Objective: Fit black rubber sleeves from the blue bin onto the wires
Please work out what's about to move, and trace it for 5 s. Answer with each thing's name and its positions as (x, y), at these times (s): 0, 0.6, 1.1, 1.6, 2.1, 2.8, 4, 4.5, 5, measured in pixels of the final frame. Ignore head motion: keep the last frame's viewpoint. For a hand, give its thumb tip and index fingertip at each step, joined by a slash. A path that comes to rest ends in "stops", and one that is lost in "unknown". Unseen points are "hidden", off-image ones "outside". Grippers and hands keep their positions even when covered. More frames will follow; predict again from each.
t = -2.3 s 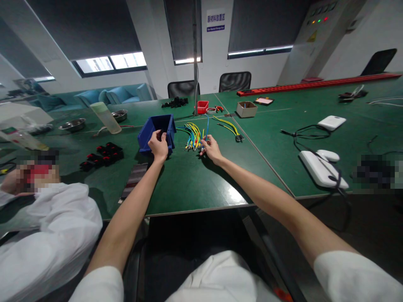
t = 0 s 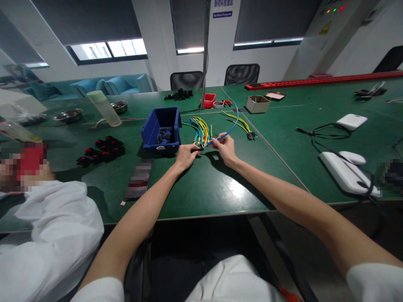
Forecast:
right hand: (212, 139)/(218, 138) (212, 140)/(218, 139) (212, 140)/(218, 140) (212, 140)/(218, 140) (211, 141)/(217, 140) (209, 142)/(215, 141) (209, 143)/(212, 144) (212, 139)/(217, 140) (214, 138)/(219, 138)

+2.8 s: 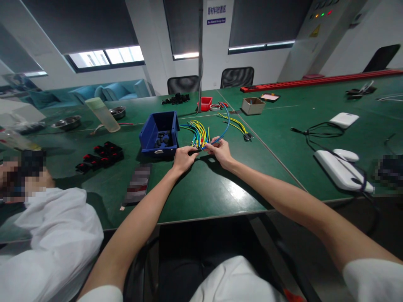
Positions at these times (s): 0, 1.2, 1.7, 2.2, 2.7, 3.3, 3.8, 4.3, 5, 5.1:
black rubber sleeve: (193, 152) (194, 150) (194, 150) (199, 147) stops

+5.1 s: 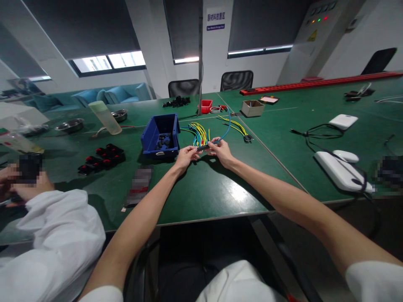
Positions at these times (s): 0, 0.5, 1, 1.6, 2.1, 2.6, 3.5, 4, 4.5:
blue wire: (228, 130) (228, 130) (229, 130) (227, 129) (227, 129) (227, 130) (215, 124) (213, 127) (216, 130)
left hand: (199, 150)/(198, 150) (197, 150)/(197, 148) (197, 150)/(197, 148) (197, 153)/(199, 150) (197, 151)/(198, 149) (197, 151)/(197, 149) (204, 155)/(204, 158) stops

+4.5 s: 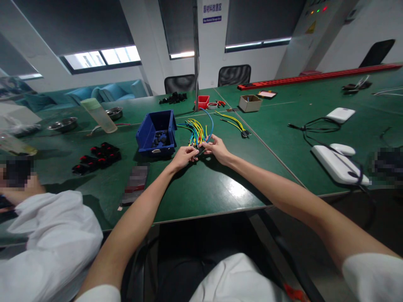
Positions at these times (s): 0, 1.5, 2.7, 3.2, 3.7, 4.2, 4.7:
blue wire: (213, 126) (214, 128) (214, 129) (214, 126) (215, 126) (208, 127) (201, 131)
right hand: (202, 144)/(206, 141) (201, 145)/(206, 144) (202, 145)/(206, 144) (201, 147)/(205, 145) (201, 145)/(205, 144) (198, 147)/(201, 142) (197, 153)/(197, 143)

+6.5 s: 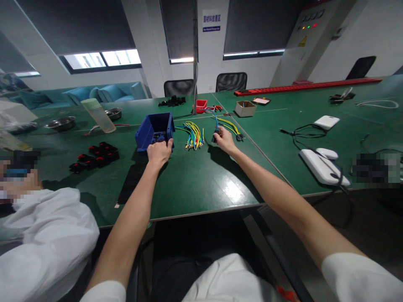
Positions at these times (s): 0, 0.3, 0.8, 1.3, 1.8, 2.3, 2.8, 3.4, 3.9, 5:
blue wire: (216, 120) (223, 118) (230, 115) (236, 119) (234, 119) (236, 119) (236, 120) (233, 121) stops
black rubber sleeve: (217, 132) (224, 130) (234, 126) (238, 130) (238, 130) hidden hidden hidden hidden (241, 137)
black rubber sleeve: hidden hidden hidden hidden (163, 139) (164, 138) (165, 140) (164, 139) (164, 139) (171, 136)
left hand: (172, 141)/(165, 149) (172, 141)/(166, 149) (172, 141)/(168, 144) (165, 145)/(167, 139) (161, 142)/(166, 137) (162, 143)/(166, 138) (164, 143)/(166, 138) (164, 143)/(167, 139) (164, 143)/(167, 139) (172, 140)/(174, 135)
right hand: (215, 134)/(215, 128) (222, 132)/(223, 125) (233, 129)/(234, 122) (237, 133)/(238, 128) (237, 133)/(239, 130) (239, 134)/(241, 132) (239, 134)/(240, 132) (229, 136)/(232, 135) (230, 136)/(235, 137) (206, 143)/(209, 144)

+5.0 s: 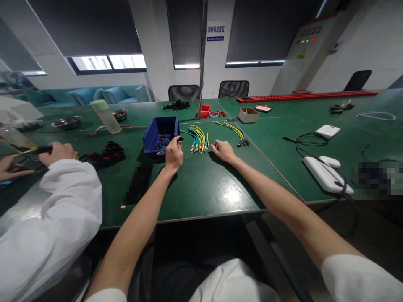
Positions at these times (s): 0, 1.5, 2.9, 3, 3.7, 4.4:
black rubber sleeve: (179, 139) (194, 152) stops
yellow wire: (208, 140) (208, 142) (214, 147) (213, 147) (214, 145) (210, 145)
left hand: (180, 142)/(182, 138) (194, 152)/(196, 153) stops
right hand: (212, 147)/(214, 148) (209, 142)/(212, 133) (209, 137)/(211, 136) (209, 136)/(212, 135) (211, 134)/(212, 133) (213, 133)/(215, 132)

